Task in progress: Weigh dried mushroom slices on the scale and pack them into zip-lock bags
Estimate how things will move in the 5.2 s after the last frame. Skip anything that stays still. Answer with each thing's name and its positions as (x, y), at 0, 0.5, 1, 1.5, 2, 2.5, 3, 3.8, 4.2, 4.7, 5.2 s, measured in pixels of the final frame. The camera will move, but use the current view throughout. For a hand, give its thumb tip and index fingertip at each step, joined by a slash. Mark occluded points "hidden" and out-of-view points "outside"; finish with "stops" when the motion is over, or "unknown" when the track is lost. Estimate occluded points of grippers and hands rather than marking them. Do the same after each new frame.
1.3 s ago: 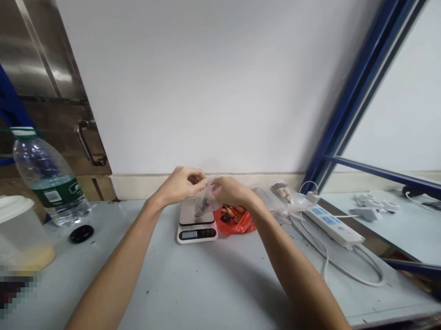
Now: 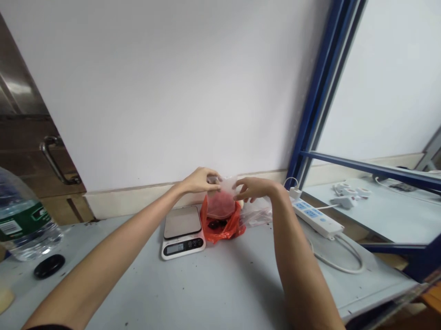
clear zip-lock bag: (222, 195) (220, 197) (214, 190) (180, 185) (132, 208) (133, 230) (132, 240) hidden hidden (151, 239) (151, 239)
clear zip-lock bag: hidden hidden hidden hidden hidden hidden hidden (253, 201) (233, 187) (188, 192) (188, 206)
left hand: (219, 186)/(221, 183) (215, 183)/(218, 186) (205, 175)/(208, 177) (163, 167)/(167, 171) (131, 208)/(128, 209) (131, 189)/(137, 189) unknown
right hand: (233, 201)/(230, 192) (232, 200)/(227, 197) (228, 205)/(225, 200) (195, 208)/(189, 192) (154, 215)/(150, 219) (150, 242)/(151, 244) (152, 253)/(153, 252) (249, 198)/(251, 194) (244, 176)/(237, 170) (200, 183)/(214, 187) (198, 209)/(203, 208)

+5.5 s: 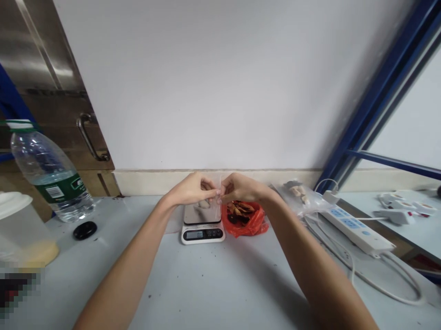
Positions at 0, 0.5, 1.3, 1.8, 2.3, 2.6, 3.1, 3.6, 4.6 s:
clear zip-lock bag: (209, 197) (211, 196) (210, 194) (212, 196) (214, 196) (213, 196) (216, 194) (223, 201) (248, 187)
left hand: (221, 195)/(220, 203) (217, 198)/(221, 203) (219, 195)/(219, 199) (219, 198)/(222, 202) (220, 196)/(221, 198) (219, 198)/(222, 199) (212, 199)/(215, 202) (225, 188)/(224, 190) (237, 175)/(232, 174)
right hand: (219, 204)/(224, 201) (216, 204)/(224, 203) (218, 197)/(222, 201) (226, 196)/(229, 202) (228, 194)/(228, 199) (224, 193)/(225, 198) (232, 189)/(237, 192) (233, 193)/(222, 192) (262, 194)/(261, 192)

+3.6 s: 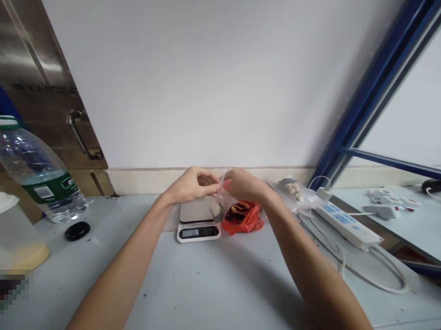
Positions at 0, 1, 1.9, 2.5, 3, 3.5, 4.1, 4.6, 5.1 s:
clear zip-lock bag: (218, 199) (247, 185) (162, 182) (154, 215) (159, 217) (162, 203) stops
clear zip-lock bag: (295, 194) (295, 194) (295, 194) (295, 194) (295, 194) (295, 194) (292, 181) (261, 172) (234, 184)
left hand: (220, 186)/(220, 188) (232, 173)/(227, 172) (154, 183)/(149, 184) (160, 212)/(165, 205) (172, 215)/(178, 198) (220, 200)/(226, 190) (225, 202)/(231, 195) (223, 190)/(227, 188) (217, 168)/(216, 169)
right hand: (228, 191)/(217, 190) (258, 192)/(257, 189) (186, 180)/(182, 179) (157, 232)/(158, 233) (170, 242)/(162, 243) (274, 175)/(273, 171) (292, 174)/(289, 161) (261, 161)/(258, 155) (230, 175)/(225, 166)

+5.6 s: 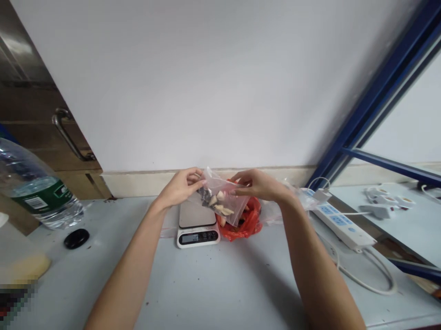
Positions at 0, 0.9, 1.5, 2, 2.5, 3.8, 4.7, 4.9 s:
clear zip-lock bag: (225, 199) (208, 201) (208, 202) (211, 192) (228, 179) (251, 193) (158, 193) (151, 217)
left hand: (210, 182)/(206, 183) (195, 182)/(189, 172) (212, 202)/(214, 207) (210, 184)/(209, 187) (206, 169)/(205, 164) (239, 177)/(242, 179) (157, 186)/(152, 192) (149, 202)/(138, 205)
right hand: (229, 192)/(233, 188) (224, 201)/(233, 202) (214, 200)/(225, 201) (224, 186)/(219, 188) (238, 191)/(231, 156) (252, 208)/(247, 195) (181, 194)/(177, 200) (164, 224)/(161, 228)

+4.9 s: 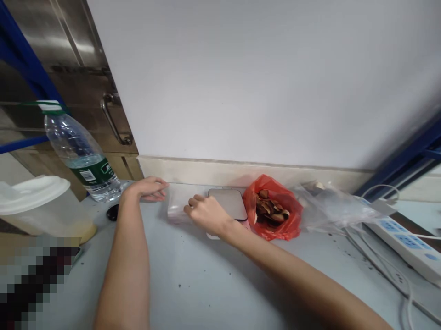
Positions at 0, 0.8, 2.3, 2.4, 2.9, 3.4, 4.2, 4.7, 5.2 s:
clear zip-lock bag: (185, 201) (189, 204) (200, 207) stops
clear zip-lock bag: hidden (323, 197) (319, 195) (328, 179) (255, 180) (243, 192) (258, 177) (270, 169) (291, 182)
left hand: (179, 187)/(167, 189) (195, 203)/(195, 192) (269, 188)/(269, 184) (270, 176)/(264, 166) (248, 165)/(235, 150) (261, 195)/(250, 199) (246, 171)/(244, 175) (244, 160)/(238, 152) (274, 170)/(265, 169)
right hand: (193, 210)/(189, 214) (192, 221)/(185, 221) (321, 183)/(318, 177) (319, 161)/(321, 156) (271, 175)/(282, 185) (252, 186)/(260, 190) (268, 175)/(258, 175) (272, 181)/(266, 146) (297, 195)/(311, 201)

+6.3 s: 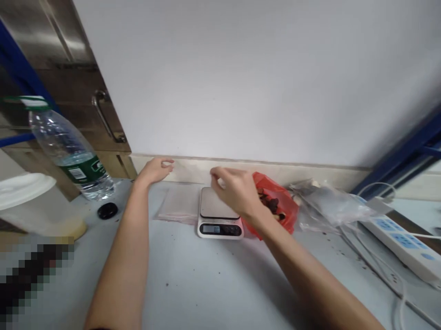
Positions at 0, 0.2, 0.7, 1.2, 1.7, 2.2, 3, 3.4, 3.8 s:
clear zip-lock bag: (192, 171) (177, 199) (177, 204) (183, 209) (193, 204) stops
clear zip-lock bag: (327, 203) (327, 203) (327, 203) (327, 203) (327, 203) (319, 201) (323, 189) (305, 176) (287, 174)
red plastic bag of dried mushroom slices: (274, 207) (274, 207) (274, 207) (274, 207) (274, 207) (274, 207) (270, 201) (271, 197) (269, 204)
left hand: (175, 167)/(175, 166) (168, 179)/(164, 181) (182, 198)/(188, 189) (197, 199)/(194, 187) (232, 183)/(233, 183) (248, 211)/(253, 220) (276, 230)/(270, 238) (269, 224)/(280, 230) (260, 208)/(256, 196)
right hand: (216, 176)/(211, 180) (186, 202)/(181, 208) (183, 223)/(171, 224) (193, 230)/(181, 230) (279, 215)/(277, 218) (296, 185)/(295, 184) (321, 178)/(319, 176) (306, 168)/(305, 164) (294, 166)/(295, 161)

